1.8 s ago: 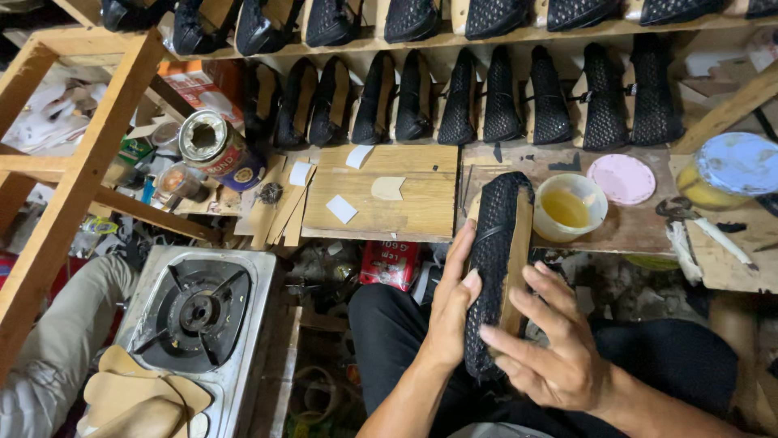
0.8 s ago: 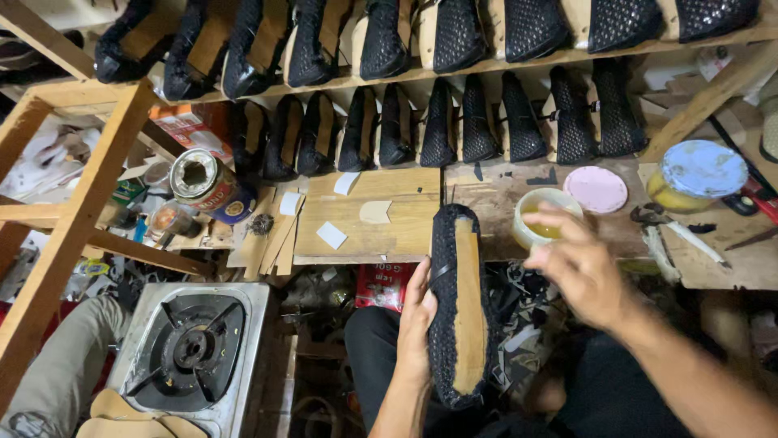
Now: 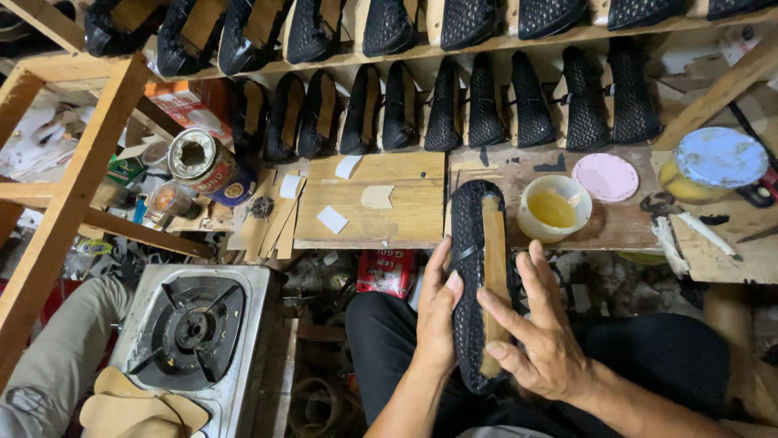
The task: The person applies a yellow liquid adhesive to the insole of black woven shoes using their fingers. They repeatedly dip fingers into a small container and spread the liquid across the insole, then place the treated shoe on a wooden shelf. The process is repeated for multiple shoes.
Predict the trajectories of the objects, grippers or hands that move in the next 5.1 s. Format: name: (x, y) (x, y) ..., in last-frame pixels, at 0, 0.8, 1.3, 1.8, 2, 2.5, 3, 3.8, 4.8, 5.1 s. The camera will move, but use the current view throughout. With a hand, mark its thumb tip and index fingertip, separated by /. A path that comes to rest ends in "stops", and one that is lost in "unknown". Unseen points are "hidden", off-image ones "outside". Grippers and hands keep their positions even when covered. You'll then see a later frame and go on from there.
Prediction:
black woven shoe on a last: (481, 286) (473, 288) (477, 304) (444, 310) (446, 311) (460, 312) (469, 317) (471, 318) (460, 319) (460, 320)
left hand: (457, 279)/(451, 238) (452, 287)/(441, 245) (452, 301)/(448, 256) (415, 296)/(427, 263) (418, 297)/(432, 262) (433, 298)/(450, 263) (446, 307)/(459, 268) (452, 319)/(459, 277) (434, 309)/(452, 277) (432, 309)/(453, 275)
right hand: (491, 345)/(483, 295) (493, 346)/(475, 323) (493, 308)/(479, 289) (516, 237)/(530, 213) (512, 234)/(534, 219) (533, 285)/(513, 257) (495, 308)/(485, 270) (512, 279)/(505, 255) (525, 268)/(514, 246) (514, 266)/(504, 244)

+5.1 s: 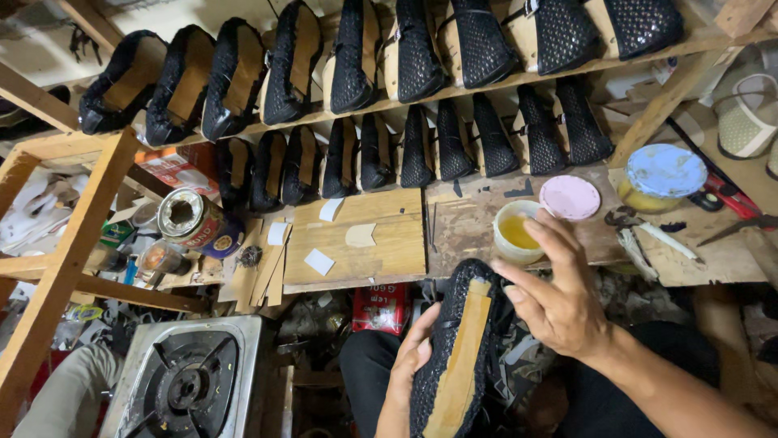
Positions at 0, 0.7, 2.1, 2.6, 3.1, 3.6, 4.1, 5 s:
black woven shoe on a last: (456, 350) (440, 357) (460, 297) (468, 301) (463, 305) (456, 300) (476, 297) (479, 331)
left hand: (426, 341)/(445, 305) (409, 349)/(438, 307) (432, 284)/(435, 259) (445, 290)/(439, 261) (438, 290)/(441, 264) (426, 288)/(434, 262) (449, 286)/(454, 261) (445, 328)/(463, 282)
right hand: (499, 290)/(487, 269) (526, 256)/(540, 249) (492, 350)/(476, 319) (485, 341)/(472, 312) (494, 360)/(488, 339) (532, 245)/(548, 240) (493, 400)/(468, 372) (516, 292)/(508, 252)

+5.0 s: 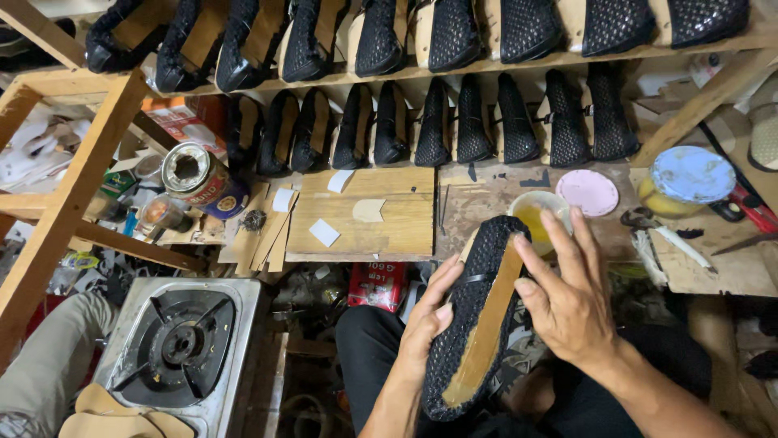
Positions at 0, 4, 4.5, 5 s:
black woven shoe on a last: (477, 316) outside hidden hidden
black woven shoe on a last: hidden (423, 216) (481, 320) (455, 310)
left hand: (444, 310)/(465, 266) (395, 210)/(409, 183) (454, 336)/(464, 296) (423, 320)/(446, 283)
right hand: (519, 282)/(515, 241) (510, 303)/(510, 292) (511, 304)/(526, 258) (520, 316)/(489, 291)

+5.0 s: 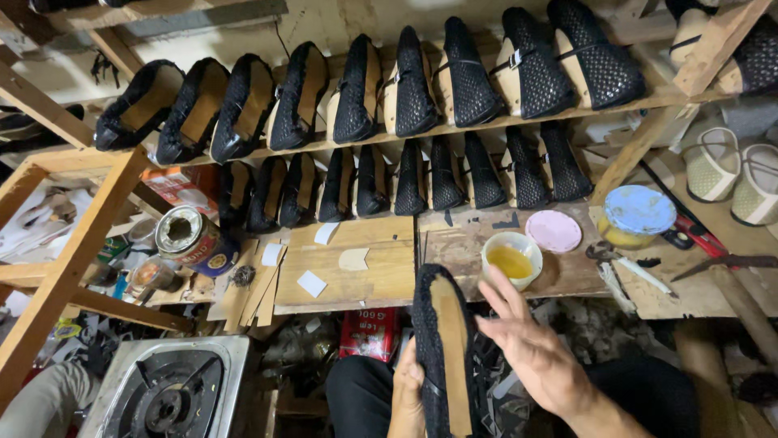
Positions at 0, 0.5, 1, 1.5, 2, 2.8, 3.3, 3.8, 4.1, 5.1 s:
black woven shoe on a last: (446, 355) (466, 366) (457, 360) (430, 370) (431, 381) (476, 389) (458, 390) (453, 387) (460, 384) (468, 373)
left hand: (414, 367)/(436, 328) (448, 382)/(442, 336) (453, 376)/(433, 329) (406, 375)/(415, 339) (393, 358)/(414, 334) (445, 366)/(461, 335) (424, 352)/(450, 331) (425, 345)/(442, 319) (432, 338)/(450, 312) (443, 328)/(457, 302)
right hand: (507, 354)/(476, 331) (482, 375)/(478, 338) (467, 394)/(473, 346) (509, 294)/(513, 267) (511, 290)/(523, 270) (484, 368)/(463, 336) (496, 308)/(495, 287) (516, 268)/(533, 266) (518, 340)/(503, 332) (483, 416)/(465, 393)

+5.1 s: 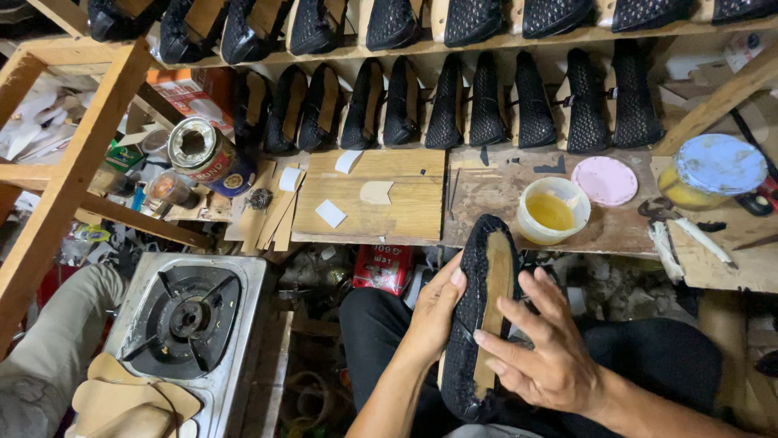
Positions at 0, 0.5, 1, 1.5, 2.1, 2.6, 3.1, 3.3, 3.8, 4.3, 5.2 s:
black woven shoe on a last: (480, 316) (473, 316) (470, 308) (478, 304) (485, 327) (461, 321) (462, 320) (469, 323) (481, 328) (480, 326) (459, 292)
left hand: (461, 271)/(478, 246) (450, 272)/(467, 250) (443, 267)/(460, 240) (452, 264)/(467, 238) (467, 284)/(484, 259) (426, 287)/(437, 251) (437, 289)/(443, 253) (450, 298)/(452, 255) (470, 310)/(471, 258) (474, 314)/(472, 257) (427, 271)/(418, 230)
right hand: (491, 359)/(477, 336) (534, 258)/(541, 242) (552, 227)/(568, 226) (494, 349)/(475, 317) (504, 310)/(488, 289) (528, 261)/(527, 242) (543, 216)/(565, 212) (548, 229)/(542, 246) (496, 284)/(483, 254) (498, 286)/(487, 262) (512, 303)/(495, 275)

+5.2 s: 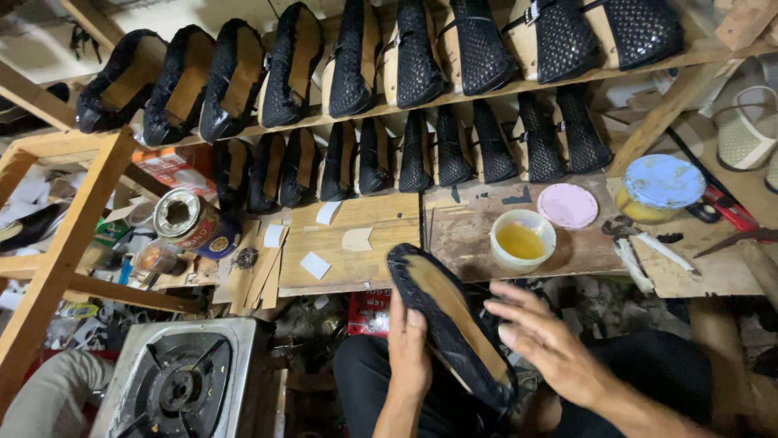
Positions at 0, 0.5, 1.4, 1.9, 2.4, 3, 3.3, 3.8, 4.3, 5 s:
black woven shoe on a last: (452, 328) (451, 320) (454, 307) (468, 302) (471, 307) (465, 310) (440, 314) (450, 313) (474, 314) (468, 317)
left hand: (417, 311)/(405, 271) (406, 314)/(451, 302) (417, 306)/(439, 272) (435, 290)/(450, 265) (432, 291)/(454, 267) (435, 302)/(447, 269) (400, 311)/(422, 280) (413, 302)/(427, 274) (442, 302)/(447, 275) (446, 323)/(436, 278)
right hand: (505, 334)/(485, 307) (551, 313)/(530, 263) (522, 237)/(536, 246) (488, 397)/(459, 354) (490, 393)/(465, 372) (495, 357)/(478, 337) (505, 263)/(516, 238) (532, 250)/(535, 271) (486, 373)/(464, 332) (501, 336)/(487, 319)

